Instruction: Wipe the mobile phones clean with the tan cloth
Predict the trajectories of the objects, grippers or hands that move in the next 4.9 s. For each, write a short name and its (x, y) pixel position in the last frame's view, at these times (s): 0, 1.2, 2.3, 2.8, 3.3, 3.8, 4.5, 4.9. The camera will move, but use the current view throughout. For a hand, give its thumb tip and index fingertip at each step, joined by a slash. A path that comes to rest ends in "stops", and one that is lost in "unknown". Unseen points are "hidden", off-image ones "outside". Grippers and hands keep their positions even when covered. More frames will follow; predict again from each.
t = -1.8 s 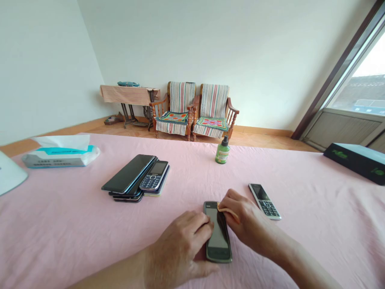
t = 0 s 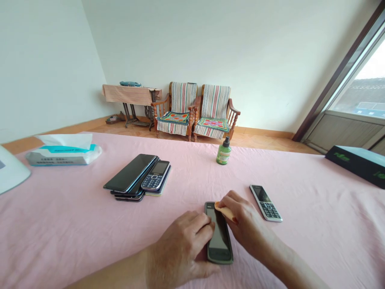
dark touchscreen phone: (218, 233) (218, 232) (207, 224) stops
tan cloth: (226, 213) (226, 214) (220, 218) (221, 218) (219, 209) (220, 211) (227, 242) (226, 244)
left hand: (221, 275)/(220, 236) (221, 275)/(220, 236) (207, 252)/(208, 232) (208, 256)/(208, 235) (207, 255)/(208, 234) (208, 252)/(211, 234) (207, 254)/(211, 231) (207, 256)/(211, 233)
right hand: (226, 214)/(218, 213) (220, 209)/(218, 217) (212, 214)/(209, 220) (214, 214)/(214, 220) (214, 210)/(212, 215) (221, 216)/(215, 220) (230, 248)/(214, 261) (228, 250)/(212, 263)

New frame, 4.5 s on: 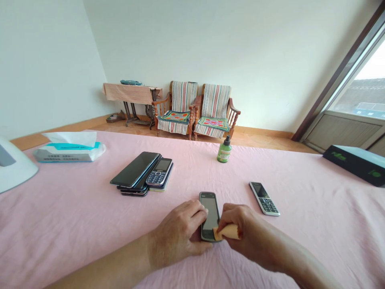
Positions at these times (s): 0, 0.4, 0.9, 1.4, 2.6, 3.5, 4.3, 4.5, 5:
tan cloth: (228, 232) (227, 234) (215, 239) (226, 236) (219, 198) (213, 196) (211, 199) (211, 202) (210, 216)
left hand: (209, 243)/(213, 223) (209, 245)/(212, 225) (208, 243)/(211, 228) (213, 248)/(214, 222) (203, 235)/(207, 236) (205, 234)/(205, 237) (205, 233)/(203, 239) (207, 235)/(203, 242) (204, 232)/(206, 238)
right hand: (230, 238)/(216, 249) (229, 239)/(214, 250) (222, 241)/(209, 254) (229, 242)/(213, 249) (213, 198)/(211, 203) (214, 199)/(205, 201) (214, 204)/(205, 207) (211, 202)/(202, 204) (206, 215)/(202, 226)

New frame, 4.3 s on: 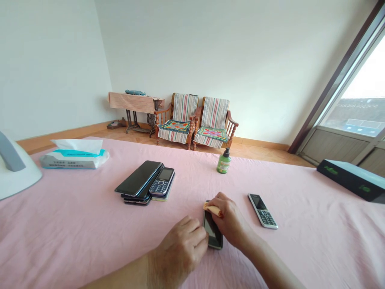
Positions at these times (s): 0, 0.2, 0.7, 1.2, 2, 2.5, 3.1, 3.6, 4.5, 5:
dark touchscreen phone: (213, 226) (214, 227) (213, 227) (214, 228) (218, 223) (211, 224) (209, 222) (212, 225) (208, 216) (210, 217)
tan cloth: (213, 210) (213, 213) (213, 226) (216, 222) (238, 229) (230, 241) (218, 245) (234, 239) (232, 221) (236, 209)
left hand: (208, 243)/(206, 250) (210, 245)/(206, 253) (207, 242)/(209, 249) (217, 259)/(211, 198) (215, 262)/(213, 213) (213, 259)/(211, 213) (211, 259)/(213, 215) (213, 260)/(213, 214) (211, 241)/(203, 235) (197, 229)/(200, 233)
right hand: (216, 215)/(207, 217) (213, 213)/(204, 214) (208, 225)/(205, 236) (211, 223)/(206, 229) (237, 232)/(229, 238) (228, 244)/(215, 255) (222, 243)/(213, 258) (235, 242)/(223, 248) (213, 216)/(216, 222) (228, 203)/(226, 205)

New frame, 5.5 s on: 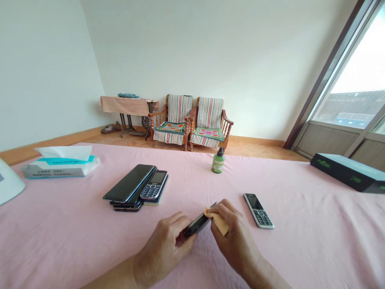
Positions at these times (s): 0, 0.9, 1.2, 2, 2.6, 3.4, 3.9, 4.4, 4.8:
tan cloth: (218, 222) (214, 226) (224, 213) (212, 230) (203, 238) (197, 244) (203, 236) (200, 241) (199, 241)
right hand: (215, 225)/(204, 220) (212, 224)/(202, 221) (221, 214)/(212, 208) (207, 231)/(196, 228) (202, 236)/(190, 236) (194, 236)/(185, 239) (202, 230)/(192, 229) (197, 234)/(188, 232) (198, 239)/(187, 239)

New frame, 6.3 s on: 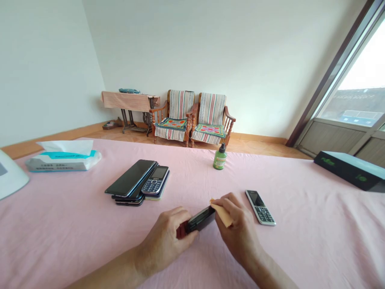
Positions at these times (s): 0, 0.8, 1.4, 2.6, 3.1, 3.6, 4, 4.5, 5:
dark touchscreen phone: (202, 219) (204, 216) (202, 217) (202, 217) (194, 217) (192, 218) (193, 218) (196, 218) (195, 221)
tan cloth: (222, 214) (233, 220) (229, 220) (232, 209) (227, 217) (223, 223) (219, 231) (229, 214) (228, 215)
left hand: (192, 232)/(188, 237) (190, 228)/(194, 226) (194, 233)/(191, 236) (202, 240)/(201, 232) (196, 223)/(198, 220) (197, 224)/(196, 223) (197, 225)/(199, 222) (198, 218)/(199, 220) (194, 213)/(201, 208)
right hand: (217, 212)/(209, 207) (224, 206)/(218, 208) (222, 209)/(217, 214) (224, 199)/(218, 196) (218, 212)/(212, 207) (217, 219)/(207, 206) (215, 224)/(205, 209) (224, 205)/(216, 198) (222, 209)/(215, 200)

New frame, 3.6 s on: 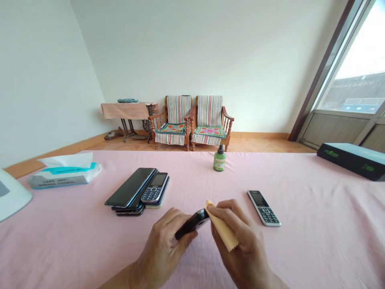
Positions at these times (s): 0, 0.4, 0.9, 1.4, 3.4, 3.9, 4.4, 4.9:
dark touchscreen phone: (192, 224) (193, 225) (196, 224) (195, 228) hidden hidden (200, 232) (185, 215)
tan cloth: (223, 228) (219, 237) (229, 217) (227, 219) (225, 217) (224, 220) (224, 232) (214, 249)
left hand: (197, 231)/(197, 229) (198, 231)/(199, 228) (197, 224)/(200, 226) (192, 220)/(201, 213) unknown
right hand: (217, 224)/(206, 212) (214, 229)/(203, 214) (223, 208)/(215, 202) (221, 213)/(213, 204) (216, 212)/(211, 201) (215, 216)/(209, 208) (218, 227)/(209, 215) (209, 243)/(198, 236)

